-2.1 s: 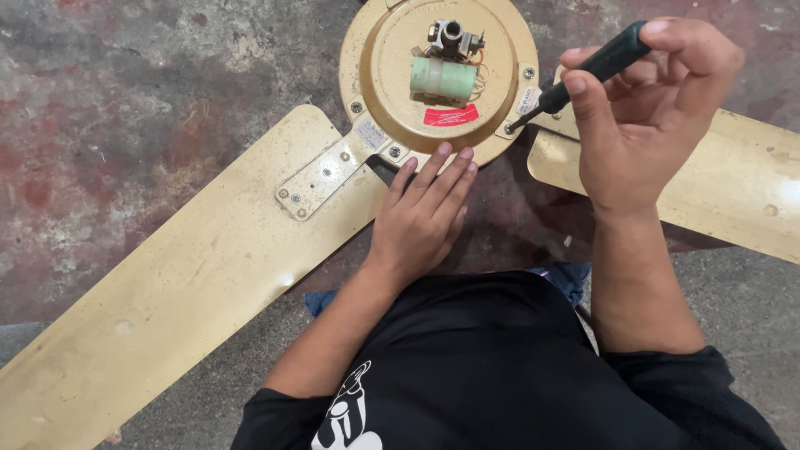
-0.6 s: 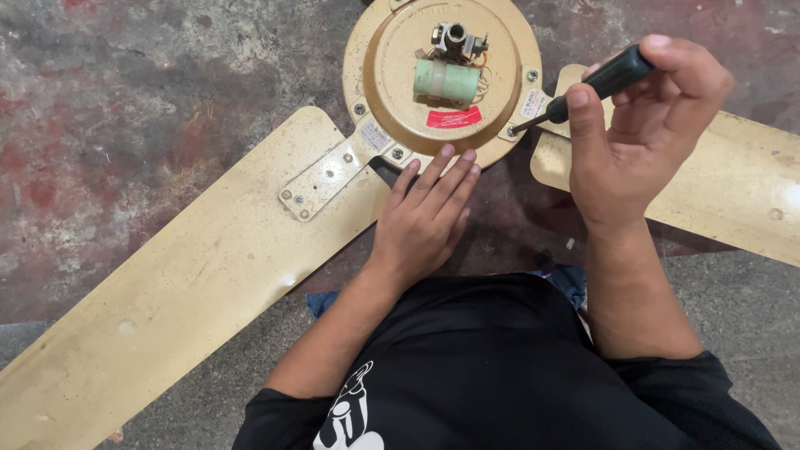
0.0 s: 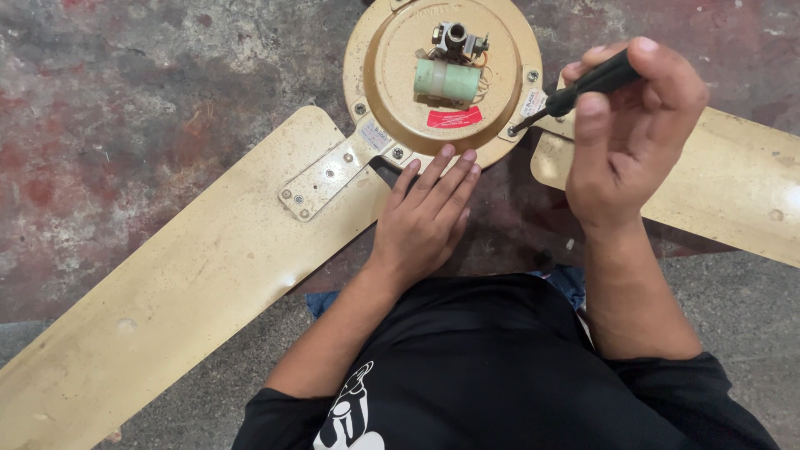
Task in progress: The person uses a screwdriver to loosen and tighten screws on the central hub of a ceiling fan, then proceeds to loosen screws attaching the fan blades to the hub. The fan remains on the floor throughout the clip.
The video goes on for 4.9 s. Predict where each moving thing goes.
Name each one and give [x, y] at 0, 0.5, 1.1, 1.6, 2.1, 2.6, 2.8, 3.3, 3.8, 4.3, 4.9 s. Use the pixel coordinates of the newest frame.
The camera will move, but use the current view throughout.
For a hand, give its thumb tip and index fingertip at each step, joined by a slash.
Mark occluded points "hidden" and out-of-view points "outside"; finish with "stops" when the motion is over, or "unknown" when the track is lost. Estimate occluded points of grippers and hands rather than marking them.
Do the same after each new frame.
dark green screwdriver: [582, 87] [577, 94] [583, 89] [585, 91] [590, 90] [589, 94] [581, 95] [590, 99] stops
right hand: [581, 94]/[638, 59] [570, 94]/[631, 64] [585, 92]/[637, 49] [568, 96]/[628, 51] [592, 100]/[653, 56] [575, 103]/[643, 64] [578, 106]/[634, 67] [574, 104]/[639, 72] [586, 109]/[654, 67] [594, 105]/[662, 63] [594, 101]/[660, 80]

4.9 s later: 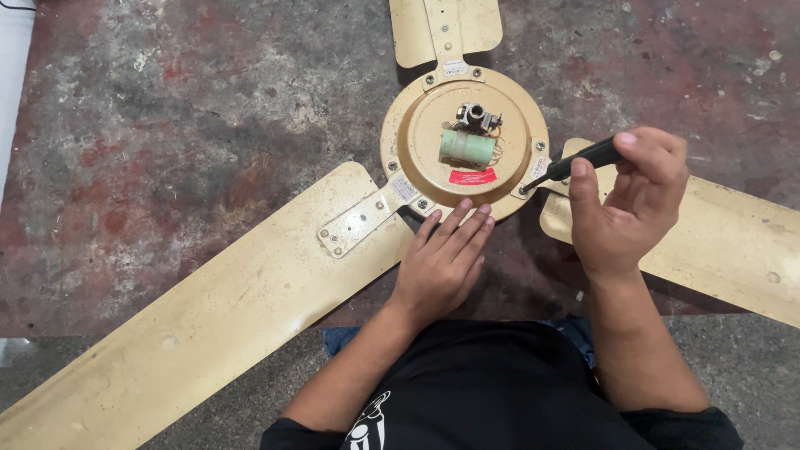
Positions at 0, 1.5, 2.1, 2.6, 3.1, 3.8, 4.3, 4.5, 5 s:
left hand: [479, 259]/[489, 222] [475, 258]/[487, 219] [475, 258]/[487, 220] [476, 260]/[487, 221] [477, 259]/[487, 222] [434, 315]/[425, 292] outside unknown
right hand: [576, 165]/[623, 148] [558, 166]/[600, 138] [573, 160]/[624, 134] [590, 159]/[653, 129] [583, 168]/[633, 137] [601, 162]/[633, 134] [588, 162]/[619, 136] stops

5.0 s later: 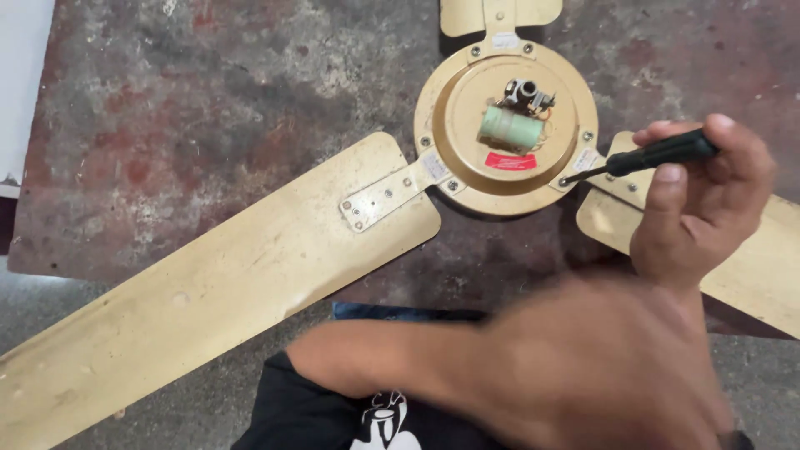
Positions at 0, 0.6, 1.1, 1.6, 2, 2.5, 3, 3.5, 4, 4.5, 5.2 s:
dark green screwdriver: [640, 157] [658, 149] [663, 156] [662, 157] [661, 157] [671, 157] [656, 155] [657, 148] [651, 147] [646, 135] [643, 129]
left hand: [626, 377]/[649, 357] [534, 228]/[556, 207] [521, 210]/[557, 180] [515, 212]/[550, 181] [514, 209]/[555, 176] [517, 206]/[559, 182] [517, 205]/[553, 182] [513, 210]/[547, 188] [507, 210]/[543, 189] [503, 212]/[544, 189] [503, 216]/[543, 191]
right hand: [662, 172]/[707, 145] [668, 160]/[732, 130] [639, 162]/[754, 142] [649, 159]/[762, 145] [651, 160]/[766, 144] [651, 162]/[764, 143] [630, 165]/[737, 139] [642, 153]/[748, 133] [633, 155]/[736, 130] [623, 148]/[713, 107] [622, 138]/[699, 107]

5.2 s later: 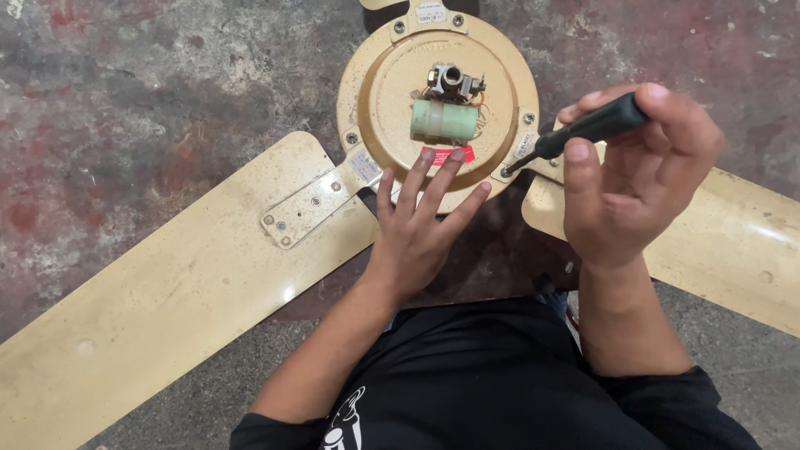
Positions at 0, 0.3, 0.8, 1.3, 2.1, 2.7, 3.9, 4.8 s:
dark green screwdriver: [582, 131] [586, 133] [588, 130] [591, 133] [598, 137] [583, 135] [598, 131] [605, 138]
right hand: [560, 140]/[647, 106] [565, 142]/[662, 105] [574, 132]/[665, 102] [591, 137]/[681, 85] [581, 143]/[687, 104] [566, 147]/[666, 108] [590, 144]/[687, 103] [596, 141]/[710, 104]

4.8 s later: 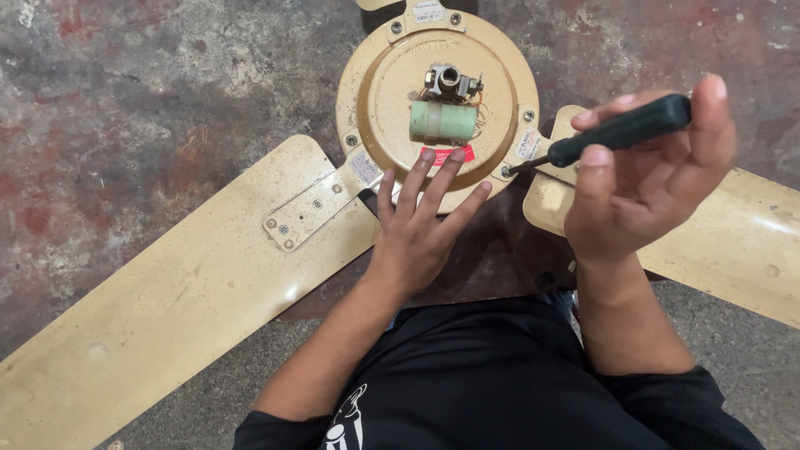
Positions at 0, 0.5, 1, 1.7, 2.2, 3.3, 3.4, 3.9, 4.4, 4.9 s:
dark green screwdriver: [602, 138] [599, 133] [597, 132] [599, 134] [601, 138] [611, 139] [614, 137] [656, 159] [682, 159] [736, 157]
left hand: [448, 214]/[486, 186] [447, 214]/[486, 187] [448, 214]/[487, 185] [450, 214]/[487, 187] [449, 215]/[487, 187] [455, 215]/[487, 187] [462, 217]/[489, 185] [521, 188]/[527, 152] [534, 186]/[537, 154] [535, 197]/[529, 188]
right hand: [595, 140]/[707, 101] [595, 144]/[701, 103] [580, 140]/[689, 105] [590, 146]/[690, 103] [568, 150]/[698, 106] [614, 141]/[712, 105] [615, 141]/[711, 104] [660, 162]/[777, 134] [690, 170]/outside [736, 164]/outside

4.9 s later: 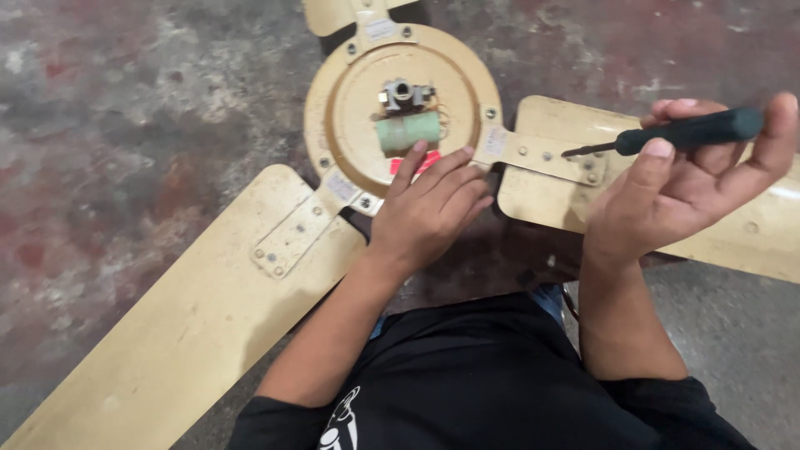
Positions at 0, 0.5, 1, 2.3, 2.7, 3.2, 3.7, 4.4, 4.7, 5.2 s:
dark green screwdriver: [662, 136] [664, 180] [744, 208] [665, 140] [650, 168] [646, 178] [632, 168] [600, 188] [610, 191] [615, 191]
cream three-blade ceiling fan: [402, 121] [408, 122] [407, 122] [416, 128] [416, 132] [416, 137] stops
left hand: [486, 194]/[478, 186] [482, 196]/[482, 186] [471, 190]/[475, 178] [516, 216]/[477, 219] [516, 226]/[501, 180] [513, 226]/[502, 179] [513, 225]/[501, 178] stops
right hand: [664, 143]/[770, 126] [686, 182]/[731, 179] [722, 209]/[758, 197] [690, 143]/[719, 99] [647, 190]/[658, 150] [655, 194]/[644, 164] [639, 184]/[625, 157] [580, 200]/[584, 172] [585, 201]/[604, 177] [590, 196]/[610, 174]

